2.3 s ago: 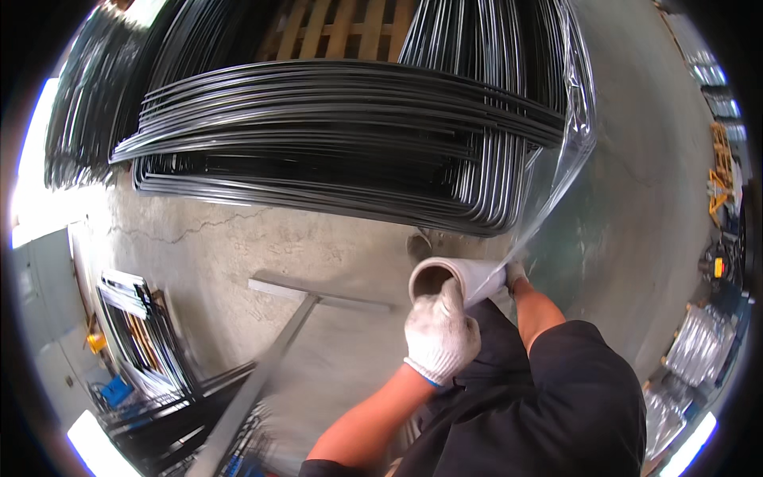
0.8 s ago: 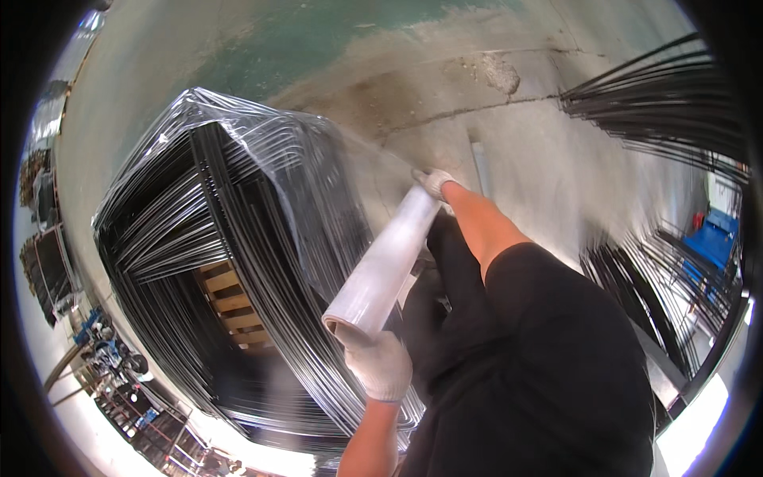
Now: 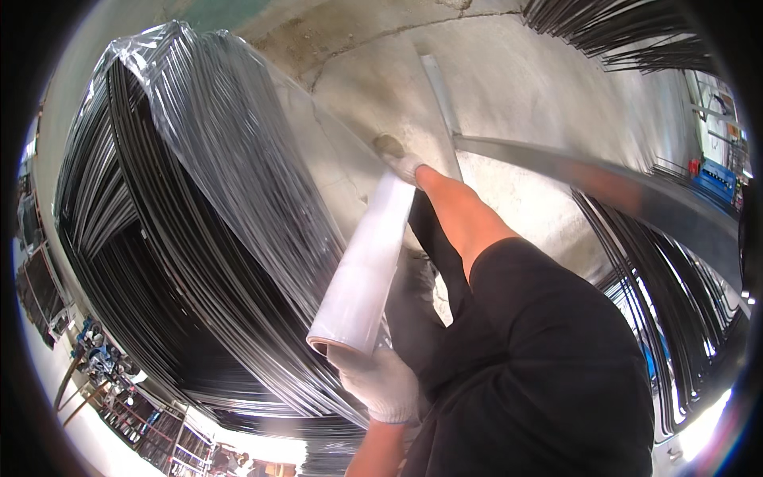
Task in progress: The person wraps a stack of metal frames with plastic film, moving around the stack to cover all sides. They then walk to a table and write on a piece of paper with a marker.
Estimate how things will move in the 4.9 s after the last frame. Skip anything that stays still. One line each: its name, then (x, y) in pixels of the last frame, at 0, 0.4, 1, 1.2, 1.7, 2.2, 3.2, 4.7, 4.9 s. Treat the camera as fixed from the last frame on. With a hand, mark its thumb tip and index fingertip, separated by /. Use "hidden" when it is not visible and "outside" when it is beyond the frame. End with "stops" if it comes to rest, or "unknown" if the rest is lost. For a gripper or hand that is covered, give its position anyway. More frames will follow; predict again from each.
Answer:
roll of clear plastic stretch film: (367, 262) (410, 312) (426, 365) (420, 378) (402, 391) (388, 405) (346, 415) (268, 427) (258, 426)
left hand: (372, 357)/(330, 336) (417, 393)/(387, 380) (423, 426)/(403, 417) (417, 437)/(398, 429) (402, 442)/(389, 434) (390, 460)/(377, 445) (338, 459)/(331, 449) (259, 458)/(260, 457) (248, 455)/(245, 452)
right hand: (382, 155)/(389, 161) (419, 204)/(421, 215) (445, 270)/(447, 273) (442, 285)/(442, 287) (422, 318)/(420, 312) (399, 329)/(399, 329) (371, 364)/(369, 361) (311, 401)/(311, 395) (303, 407)/(303, 401)

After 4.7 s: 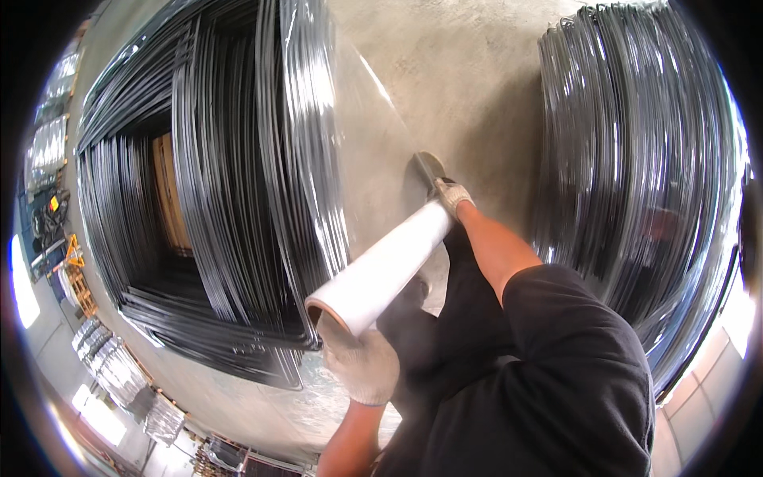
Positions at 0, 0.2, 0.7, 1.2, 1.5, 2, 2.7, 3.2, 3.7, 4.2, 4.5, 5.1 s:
roll of clear plastic stretch film: (384, 267) (385, 292) (391, 341) (366, 368) (357, 377) (342, 380) (294, 383) (264, 389) (220, 379) (194, 366) (175, 352) (144, 315)
left hand: (359, 326)/(331, 305) (358, 356)/(332, 342) (361, 406)/(340, 390) (340, 427)/(325, 419) (332, 430)/(319, 422) (310, 430)/(300, 422) (256, 420)/(250, 417) (220, 411)/(216, 407) (186, 399)/(182, 395) (159, 382)/(156, 378) (146, 365)/(143, 360) (116, 323)/(114, 319)
right hand: (435, 179)/(441, 185) (444, 204)/(450, 209) (451, 260)/(450, 265) (422, 297)/(421, 297) (411, 313)/(412, 314) (397, 323)/(402, 313) (352, 364)/(352, 359) (318, 382)/(320, 376) (266, 383)/(267, 377) (238, 371)/(239, 362) (216, 362)/(215, 354) (178, 333)/(183, 329)

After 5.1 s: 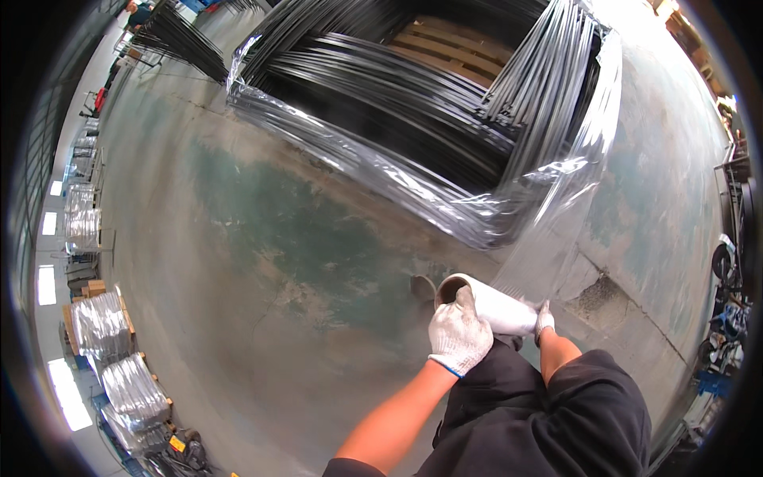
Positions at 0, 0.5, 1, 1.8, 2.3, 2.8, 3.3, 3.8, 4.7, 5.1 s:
roll of clear plastic stretch film: (491, 305) (416, 310) (319, 275) (224, 187) (217, 113) (223, 75) (224, 57) stops
left hand: (479, 316)/(470, 297) (363, 291)/(362, 269) (255, 226)/(264, 211) (192, 132)/(203, 123) (202, 72)/(212, 64) (231, 31)/(238, 26) (258, 30)/(260, 27) stops
right hand: (547, 299)/(538, 309) (491, 327)/(481, 336) (382, 330)/(382, 344) (251, 252)/(258, 269) (224, 167)/(228, 187) (214, 116)/(218, 126) (207, 58)/(218, 53) (250, 57)/(252, 59) (210, 80)/(225, 75) (248, 76)/(253, 77)

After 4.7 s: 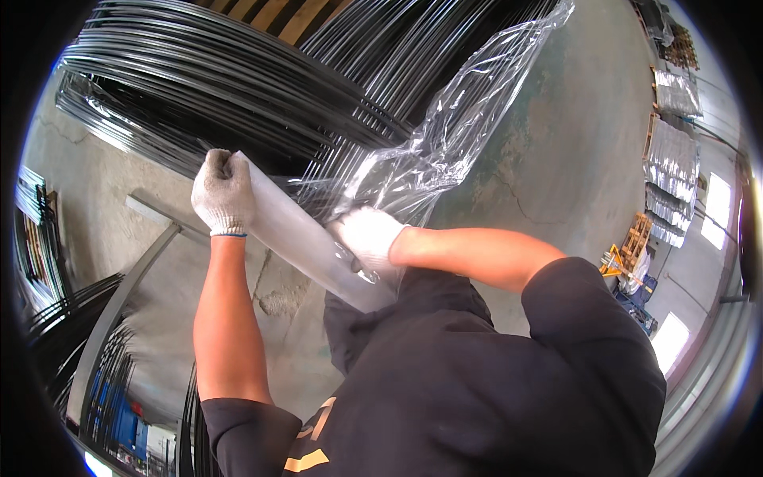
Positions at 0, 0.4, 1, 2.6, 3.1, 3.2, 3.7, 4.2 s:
roll of clear plastic stretch film: (304, 236) (311, 235) (311, 240) (348, 268) (384, 326) (379, 339) (269, 311) (129, 258)
left hand: (236, 157)/(230, 157) (233, 160)/(226, 158) (227, 161)/(220, 160) (387, 281)/(388, 285) (428, 345)/(424, 345) (419, 355)/(417, 361) (259, 384)/(258, 385) (160, 348)/(157, 353)
right hand: (351, 261)/(334, 233) (380, 149)/(377, 142) (397, 257)/(389, 253) (348, 291)/(327, 261) (396, 321)/(391, 314) (393, 335)/(387, 327) (295, 302)/(292, 299) (137, 245)/(143, 244)

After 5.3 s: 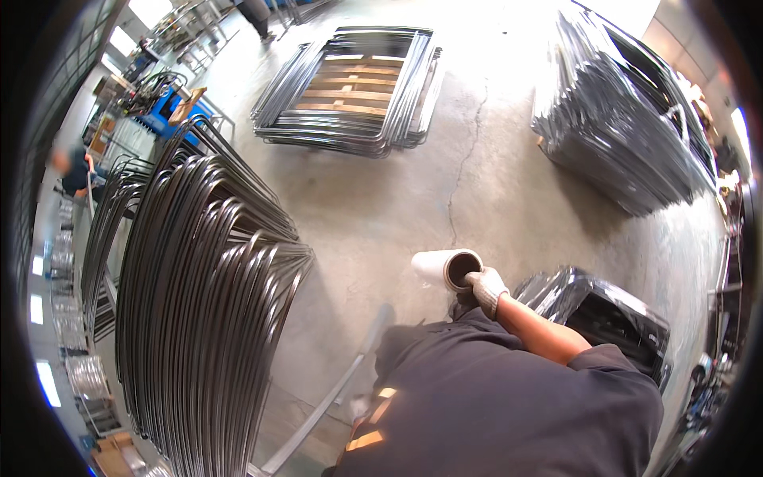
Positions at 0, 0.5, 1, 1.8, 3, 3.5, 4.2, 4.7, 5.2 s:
roll of clear plastic stretch film: (446, 268) (417, 159) (355, 101) (243, 87) (207, 105) (212, 119) (214, 119) (212, 122) hidden
left hand: (370, 386)/(366, 382) (383, 296)/(380, 299) (331, 177)/(330, 183) (229, 128)/(230, 132) (181, 176)/(182, 179) (193, 154)/(194, 156) (195, 137)/(197, 138) (208, 136)/(214, 141) (253, 111)/(260, 113)
right hand: (465, 276)/(458, 279) (440, 165)/(437, 172) (378, 101)/(377, 109) (259, 80)/(261, 86) (211, 105)/(213, 108) (216, 118)/(218, 121) (221, 114)/(226, 113) (224, 118)/(226, 117) (182, 163)/(182, 169)

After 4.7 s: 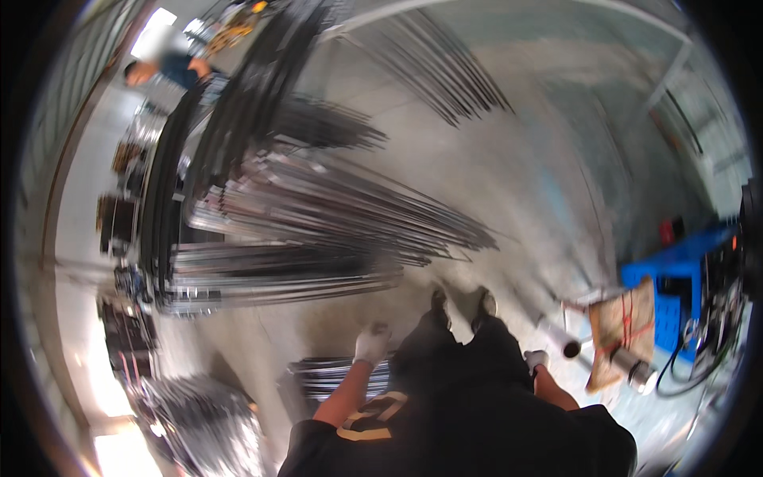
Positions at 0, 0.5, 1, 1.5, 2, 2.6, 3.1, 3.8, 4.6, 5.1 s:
left hand: (388, 330)/(385, 326) (373, 386)/(373, 386) (307, 390)/(309, 387) (334, 398)/(339, 400) (240, 386)/(243, 385) (231, 387)/(233, 386) (181, 371)/(184, 371) (149, 365)/(151, 366) (146, 372)/(149, 373) (148, 390)/(150, 391)
right hand: (527, 355)/(529, 358) (442, 256)/(444, 247) (285, 321)/(285, 311) (226, 355)/(228, 350) (189, 321)/(191, 317) (186, 326)/(188, 322) (174, 332)/(176, 329) (159, 337)/(160, 333) (151, 351)/(152, 347) (163, 357)/(164, 351)

